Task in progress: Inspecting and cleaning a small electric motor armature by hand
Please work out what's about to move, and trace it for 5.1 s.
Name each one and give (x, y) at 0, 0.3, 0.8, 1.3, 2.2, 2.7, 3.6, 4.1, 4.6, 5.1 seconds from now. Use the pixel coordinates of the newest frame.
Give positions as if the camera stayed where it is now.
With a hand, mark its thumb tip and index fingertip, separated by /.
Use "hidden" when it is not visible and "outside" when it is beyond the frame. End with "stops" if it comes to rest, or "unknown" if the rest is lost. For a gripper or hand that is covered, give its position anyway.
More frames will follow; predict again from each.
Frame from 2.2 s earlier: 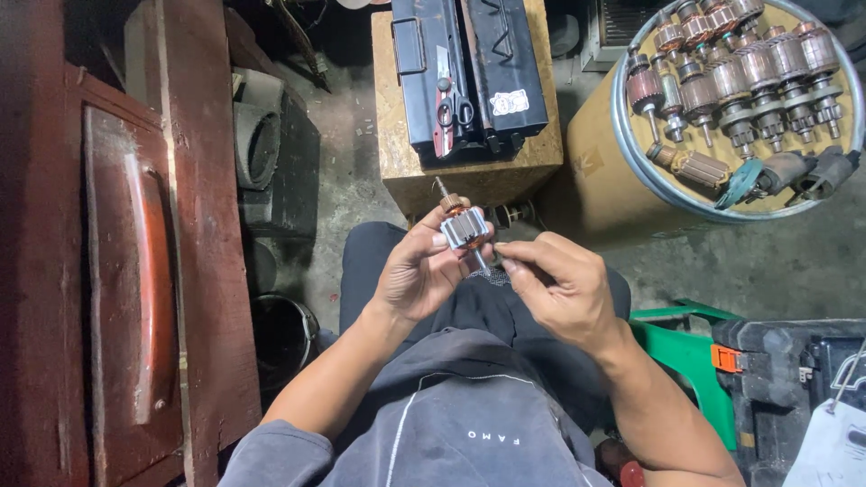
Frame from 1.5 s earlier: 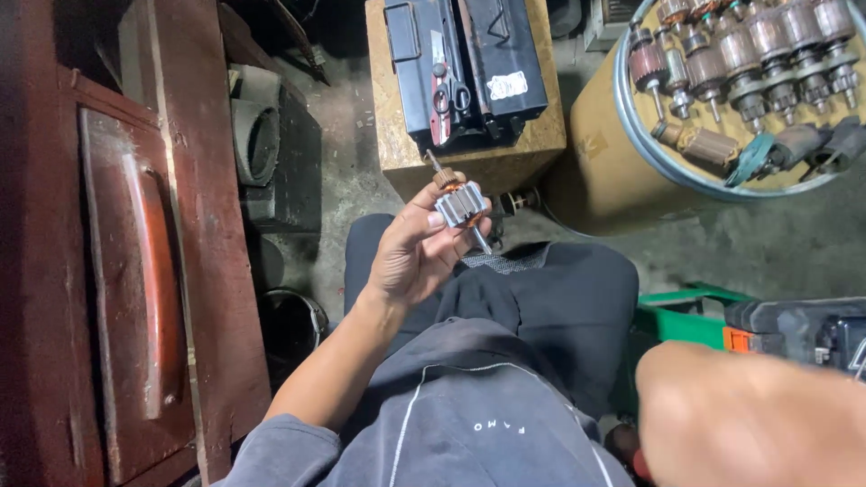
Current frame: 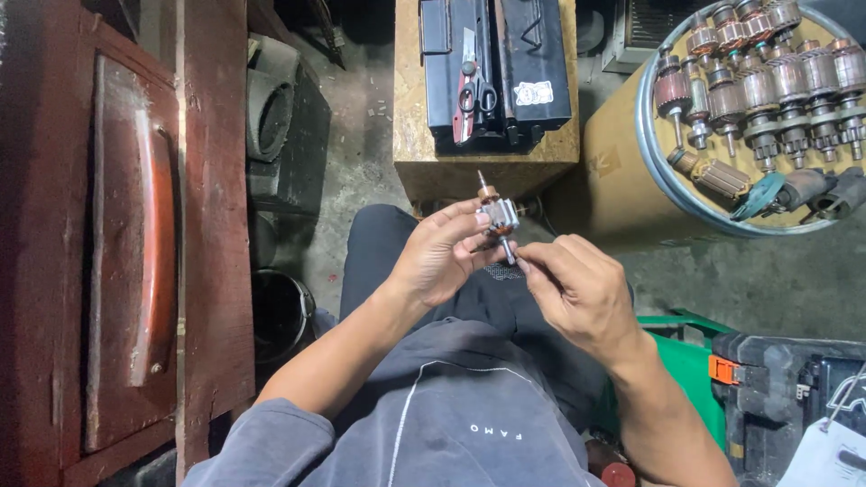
small copper-wound motor armature: (499, 218) (501, 235) (504, 235) (504, 236) (508, 241) (505, 240) (510, 244) (538, 257) (521, 258) (520, 257)
left hand: (490, 219)/(495, 202) (507, 230)/(502, 221) (508, 231)/(504, 224) (510, 231)/(505, 225) (507, 234)/(506, 240) (506, 234)/(504, 236) (503, 255)/(511, 210) (521, 267)/(546, 214) (509, 271)/(526, 230) (510, 270)/(523, 233)
right hand: (525, 260)/(516, 256) (529, 228)/(520, 231) (535, 221)/(531, 222) (537, 219)/(531, 221) (531, 206)/(529, 207) (527, 207)/(526, 210) (535, 220)/(548, 230) (575, 231)/(594, 249) (556, 236)/(564, 250) (549, 241)/(556, 251)

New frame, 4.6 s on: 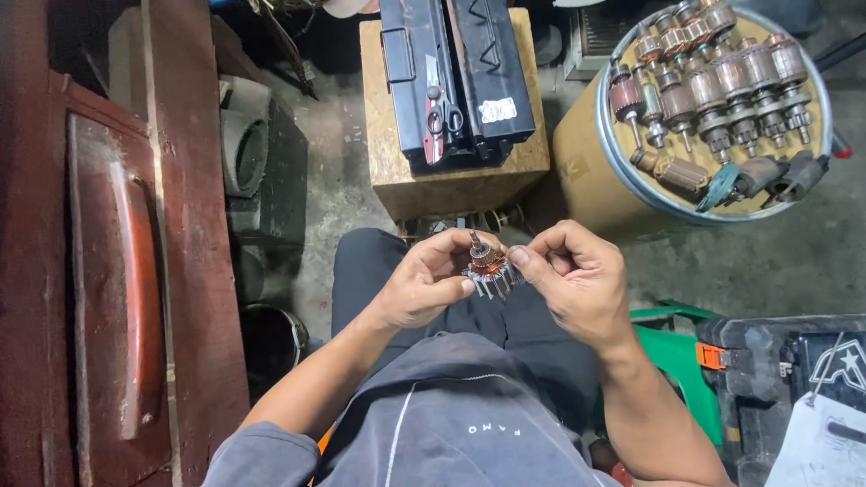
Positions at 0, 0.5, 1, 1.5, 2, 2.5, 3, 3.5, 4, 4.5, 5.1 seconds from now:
small copper-wound motor armature: (489, 272) (487, 271) (479, 254) (471, 239) (470, 235) (469, 234) (476, 233) (470, 249) (471, 251) (475, 260) (482, 266)
left hand: (478, 286)/(490, 246) (479, 285)/(488, 248) (465, 262)/(481, 224) (455, 247)/(477, 212) (455, 243)/(481, 209) (453, 245)/(481, 212) (464, 237)/(477, 221) (476, 245)/(471, 239) (480, 248)/(471, 241) (485, 269)/(471, 243) (474, 277)/(478, 241)
right hand: (518, 249)/(527, 261) (514, 253)/(522, 262) (508, 251)/(502, 245) (505, 254)/(496, 245) (512, 261)/(503, 252) (502, 269)/(492, 261) (502, 273)/(498, 267) (499, 244)/(492, 246) (495, 244)/(495, 247) (493, 237)/(497, 239) (505, 244)/(516, 252)

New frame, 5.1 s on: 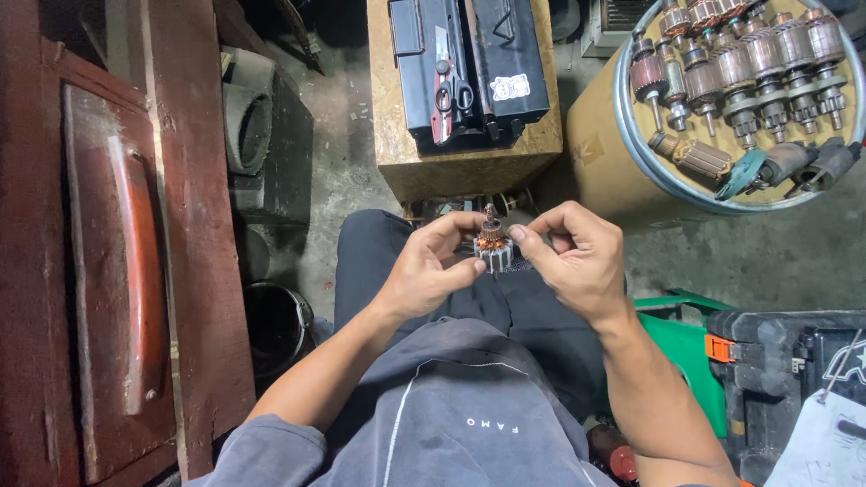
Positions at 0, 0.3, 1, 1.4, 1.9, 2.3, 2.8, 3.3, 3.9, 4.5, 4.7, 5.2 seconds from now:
small copper-wound motor armature: (492, 250) (493, 252) (488, 253) (485, 244) (477, 235) (472, 225) (469, 222) (471, 221) (463, 229) (469, 217) (471, 215) (475, 223)
left hand: (484, 262)/(489, 224) (482, 265)/(488, 225) (479, 267)/(489, 226) (475, 258)/(485, 218) (465, 245)/(479, 208) (455, 234)/(473, 199) (454, 231)/(475, 196) (456, 228)/(482, 192) (446, 237)/(478, 200) (452, 229)/(482, 195) (454, 226)/(480, 202) (469, 222)/(473, 220)
right hand: (518, 228)/(529, 236) (519, 231)/(531, 239) (516, 237)/(527, 243) (512, 239)/(514, 240) (505, 228)/(503, 226) (505, 229)/(495, 221) (506, 232)/(495, 222) (508, 239)/(494, 231) (511, 247)/(498, 240) (506, 249)/(491, 242) (504, 246)/(494, 242) (507, 240)/(493, 245)

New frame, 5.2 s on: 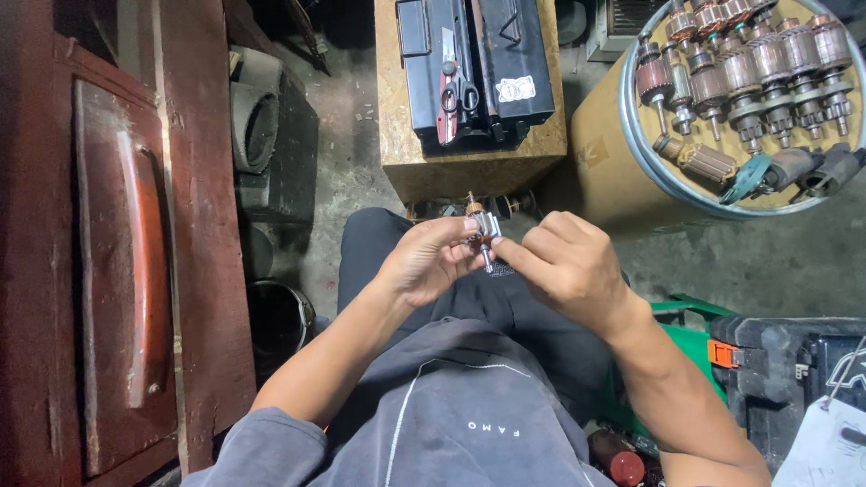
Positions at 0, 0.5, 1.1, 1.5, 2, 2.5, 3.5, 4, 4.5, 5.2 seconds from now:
small copper-wound motor armature: (483, 227) (484, 238) (487, 247) (489, 249) (496, 254) (491, 262) (474, 227) (480, 222) (485, 240) (488, 251)
left hand: (477, 226)/(481, 224) (489, 233)/(481, 232) (492, 246)/(485, 237) (494, 258)/(485, 230) (485, 268)/(495, 230) (482, 274)/(493, 235) (459, 237)/(483, 203) (462, 229)/(485, 212) (479, 236)/(481, 238) (490, 252)/(486, 236)
right hand: (517, 245)/(502, 249) (510, 230)/(510, 230) (512, 227)/(513, 228) (510, 224)/(514, 225) (521, 234)/(532, 241) (522, 242)/(534, 254) (514, 257)/(506, 252) (514, 257)/(507, 258) (511, 238)/(503, 241) (508, 231)/(507, 232)

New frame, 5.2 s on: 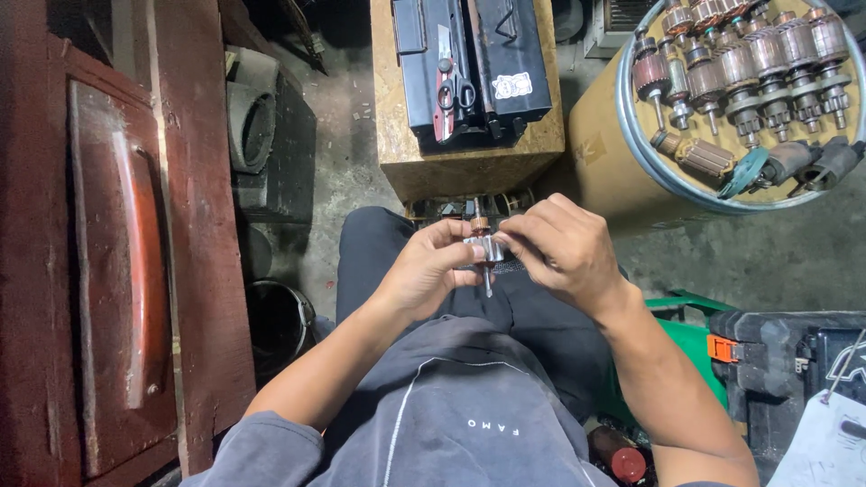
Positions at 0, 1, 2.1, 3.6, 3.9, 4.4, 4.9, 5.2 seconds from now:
small copper-wound motor armature: (484, 249) (493, 260) (476, 226) (486, 243) (486, 246) (489, 249) (497, 259) (496, 264)
left hand: (487, 250)/(482, 234) (485, 275)/(495, 235) (461, 238)/(489, 209) (490, 238)/(485, 237) (491, 243)/(486, 238) (490, 260)/(484, 226) (490, 275)/(493, 233) (490, 279)/(497, 238)
right hand: (504, 228)/(504, 229) (522, 240)/(531, 253) (517, 257)/(506, 255) (507, 231)/(509, 230) (508, 226)/(509, 227) (509, 226)/(516, 226) (527, 239)/(545, 247) (525, 240)/(544, 257)

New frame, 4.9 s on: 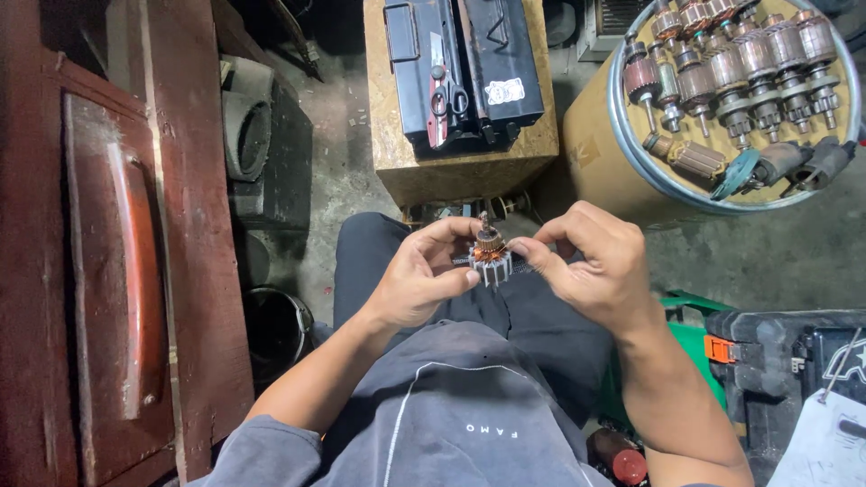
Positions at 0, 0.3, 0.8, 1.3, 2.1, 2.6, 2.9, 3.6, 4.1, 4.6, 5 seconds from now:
small copper-wound motor armature: (490, 260) (488, 264) (484, 263) (471, 235) (479, 234) (480, 247) (481, 251) (493, 248) (485, 254) (485, 252) (471, 241)
left hand: (483, 275)/(485, 233) (482, 279)/(490, 239) (477, 282)/(488, 240) (454, 246)/(479, 209) (467, 234)/(477, 230) (484, 245)/(478, 238) (486, 250)/(480, 241) (497, 265)/(492, 218) (479, 271)/(484, 232) (473, 271)/(480, 228) (455, 251)/(476, 211)
right hand: (518, 239)/(536, 247) (516, 240)/(536, 256) (514, 244)/(533, 264) (507, 251)/(499, 246) (510, 256)/(501, 257) (508, 242)/(507, 240) (511, 231)/(514, 233) (518, 225)/(532, 229) (519, 226)/(532, 233) (517, 231)/(527, 239) (516, 242)/(517, 241)

